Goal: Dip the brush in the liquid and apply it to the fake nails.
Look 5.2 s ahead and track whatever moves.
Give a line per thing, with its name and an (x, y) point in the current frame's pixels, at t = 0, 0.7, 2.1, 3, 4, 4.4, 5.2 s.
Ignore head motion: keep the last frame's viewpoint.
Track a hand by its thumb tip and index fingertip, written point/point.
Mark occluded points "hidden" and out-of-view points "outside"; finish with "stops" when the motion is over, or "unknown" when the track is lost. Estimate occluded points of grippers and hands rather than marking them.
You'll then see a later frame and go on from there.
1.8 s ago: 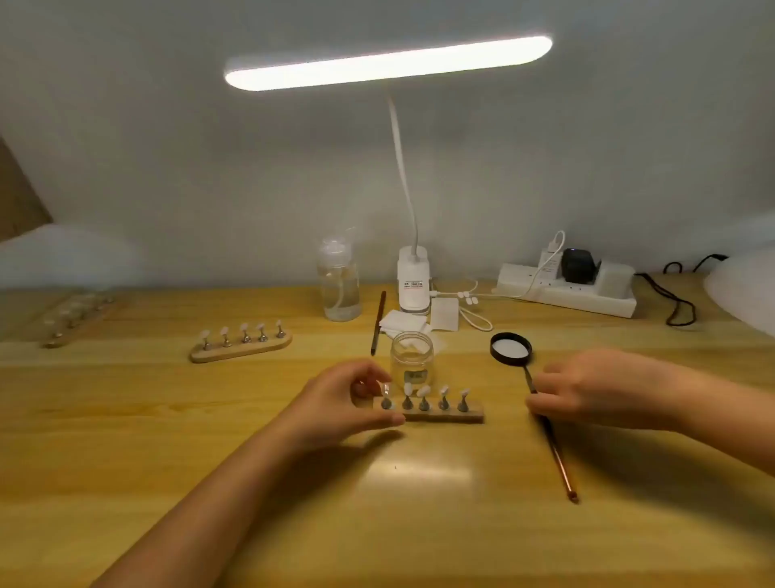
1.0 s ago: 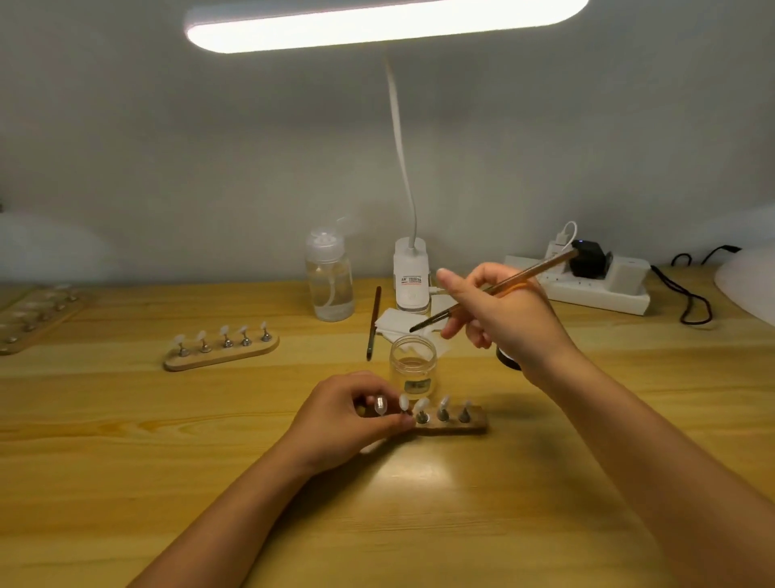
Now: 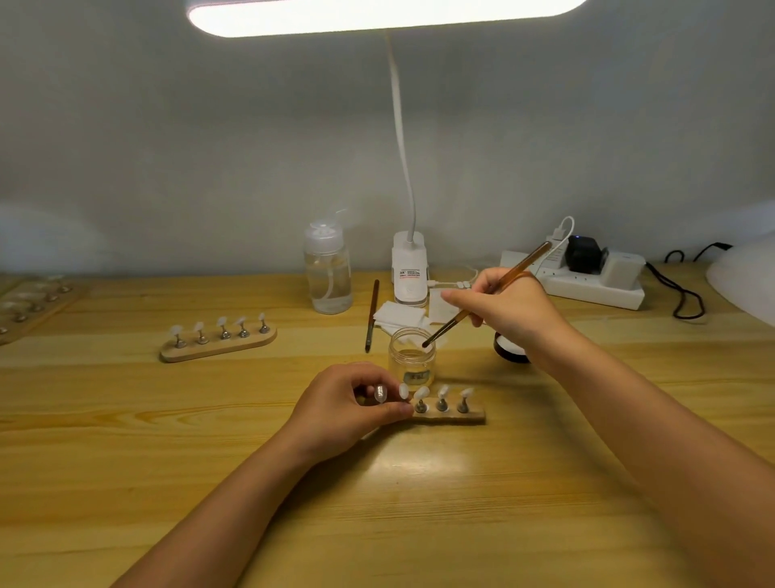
copper-handled nail brush: (487, 295) (530, 304) (548, 465) (542, 460) (559, 454) stops
fake nail on metal peg: (404, 395) (404, 395) (420, 430) stops
left hand: (413, 410)/(413, 395) (412, 410)/(414, 398) (418, 448)/(428, 433) (415, 445)/(425, 433) (415, 443)/(426, 427) stops
right hand: (439, 287)/(461, 300) (486, 272)/(491, 297) (464, 409)/(451, 435) (463, 409)/(447, 434) (487, 402)/(461, 447) (487, 403)/(462, 447) (496, 405)/(470, 449)

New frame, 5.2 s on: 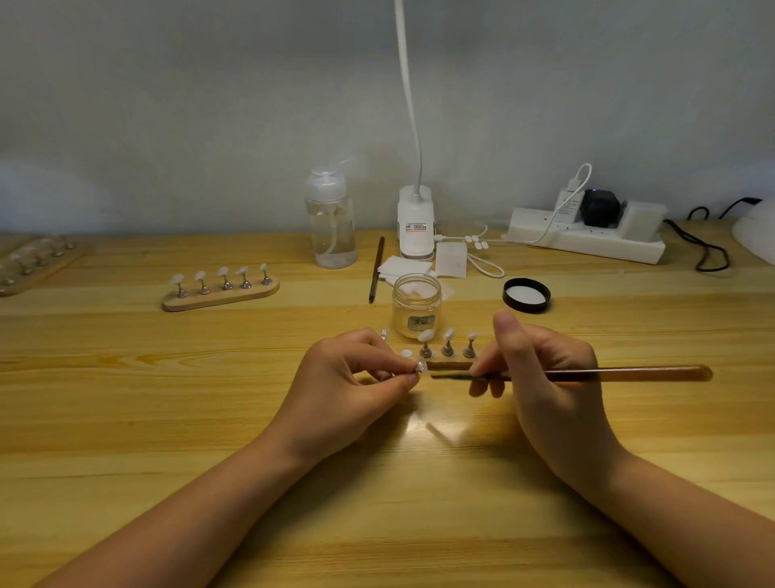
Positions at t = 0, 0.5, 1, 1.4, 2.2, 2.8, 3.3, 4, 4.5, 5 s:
copper-handled nail brush: (570, 375) (557, 375) (549, 379) (549, 380) (548, 379) (577, 383) (560, 385) (558, 386) (549, 384) (563, 387)
left hand: (419, 377)/(429, 361) (415, 380)/(426, 367) (418, 377)/(430, 363) (419, 376)/(431, 362) (420, 377)/(432, 361) (424, 384)/(427, 378) stops
right hand: (503, 329)/(475, 377) (478, 325)/(455, 360) (466, 330)/(447, 364) (468, 332)/(450, 366) (469, 332)/(451, 368) (504, 326)/(474, 369) (482, 329)/(455, 369) (479, 328)/(457, 369) (467, 330)/(447, 369) (484, 336)/(460, 384)

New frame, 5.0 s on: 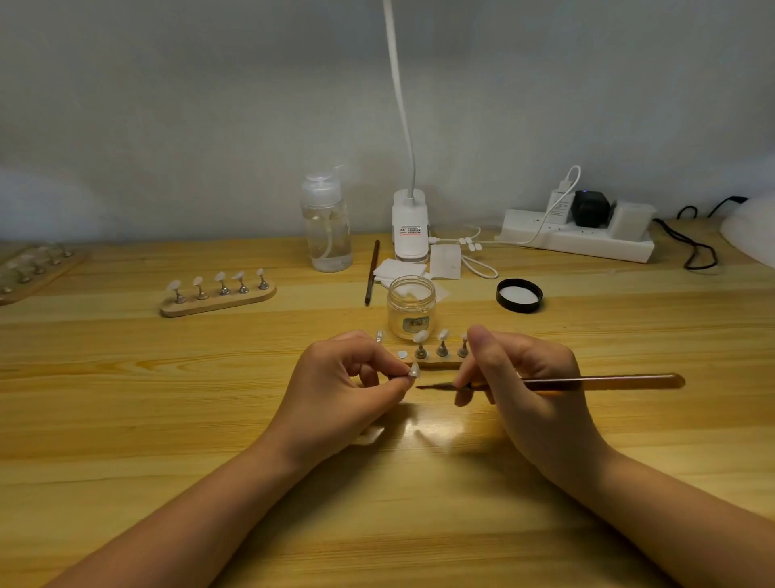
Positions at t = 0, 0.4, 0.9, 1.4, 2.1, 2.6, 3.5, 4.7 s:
copper-handled nail brush: (551, 384) (547, 384) (554, 383) (554, 381) (546, 385) (550, 383) (550, 382) (535, 375)
right hand: (474, 336)/(452, 383) (466, 335)/(447, 380) (476, 334)/(454, 381) (474, 332)/(453, 374) (463, 334)/(447, 378) (469, 335)/(451, 381) (462, 329)/(443, 374) (450, 330)/(440, 365)

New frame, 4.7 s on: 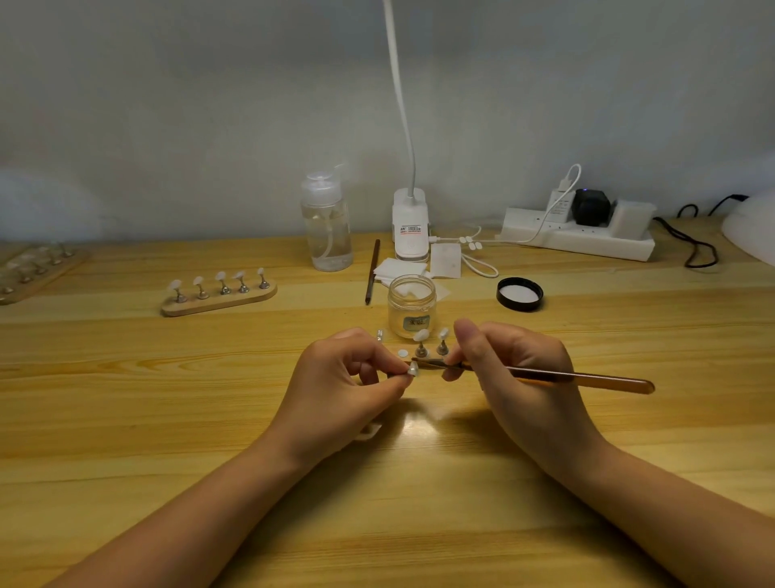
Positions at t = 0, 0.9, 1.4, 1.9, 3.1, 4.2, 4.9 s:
copper-handled nail brush: (535, 373) (552, 380) (551, 378) (556, 374) (547, 369) (546, 369) (557, 371)
left hand: (412, 378)/(414, 374) (412, 374)/(424, 358) (411, 375)/(427, 363) stops
right hand: (451, 329)/(441, 363) (473, 333)/(451, 373) (475, 331)/(450, 374) (478, 325)/(454, 374) (469, 320)/(449, 355) (472, 322)/(447, 361) (479, 315)/(460, 359)

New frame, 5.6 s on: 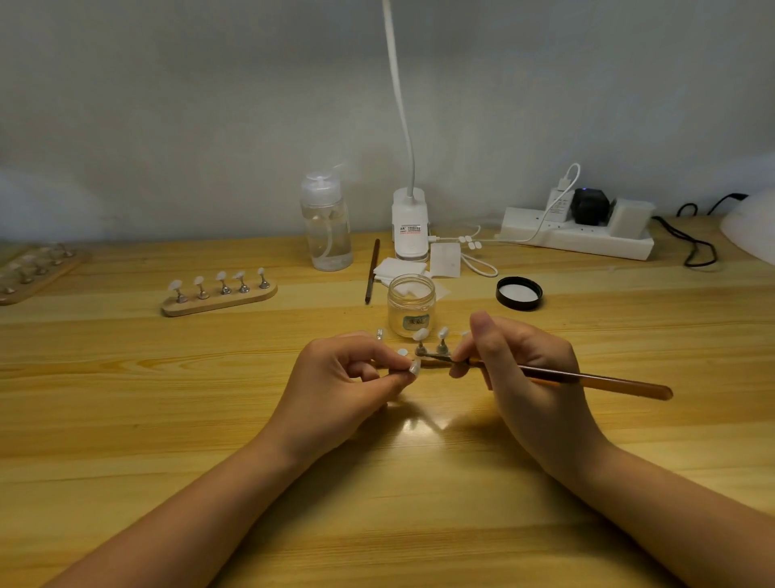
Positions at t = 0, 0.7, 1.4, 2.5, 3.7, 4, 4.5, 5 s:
copper-handled nail brush: (547, 373) (556, 380) (544, 376) (546, 376) (550, 371) (554, 370) (552, 373) (583, 350)
fake nail on metal peg: (414, 367) (414, 369) (411, 369) (415, 364) (416, 363) (415, 364) (414, 363) (378, 317)
left hand: (413, 378)/(418, 370) (412, 378)/(417, 371) (412, 375)/(415, 370) (412, 375)/(425, 358) (413, 374)/(429, 363) (411, 377)/(428, 368) (412, 373)/(427, 362) (388, 335)/(394, 309)
right hand: (478, 327)/(451, 367) (477, 327)/(454, 377) (465, 329)/(445, 372) (470, 327)/(447, 365) (467, 316)/(450, 358) (478, 324)/(458, 376) (473, 325)/(450, 376) (533, 288)/(490, 328)

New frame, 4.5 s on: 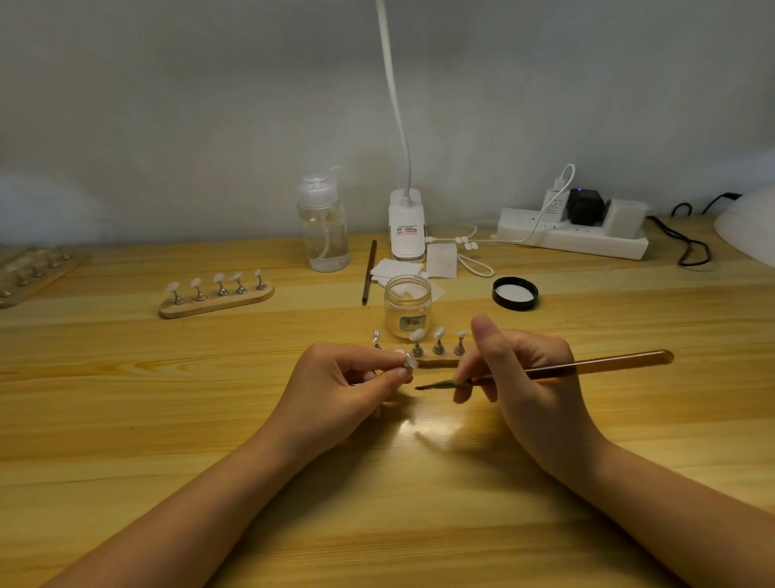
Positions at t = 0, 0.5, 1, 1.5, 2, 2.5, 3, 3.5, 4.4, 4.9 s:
copper-handled nail brush: (545, 372) (576, 349) (573, 345) (573, 344) (569, 342) (575, 339) (559, 339) (541, 263) (481, 226) (523, 225)
fake nail on metal peg: (409, 363) (373, 317) (392, 320) (400, 336) (400, 340) stops
fake nail on metal peg: (417, 342) (417, 342) (417, 342) (417, 342) (417, 342) (417, 339) (426, 346) (382, 315) (389, 324) (390, 325)
left hand: (408, 373)/(423, 362) (383, 335)/(390, 310) (403, 328)/(402, 317) (406, 348)/(404, 340) (409, 353)/(407, 342) (429, 354)/(431, 338) (434, 344)/(434, 340) (393, 326)/(400, 308) (389, 336)/(398, 312) (390, 338)/(400, 311)
right hand: (467, 325)/(445, 375) (527, 288)/(484, 328) (527, 285)/(484, 327) (531, 289)/(488, 334) (521, 284)/(475, 326) (540, 275)/(500, 302) (522, 279)/(489, 302) (482, 221)/(477, 250) (438, 201)/(456, 245) (484, 187)/(478, 234)

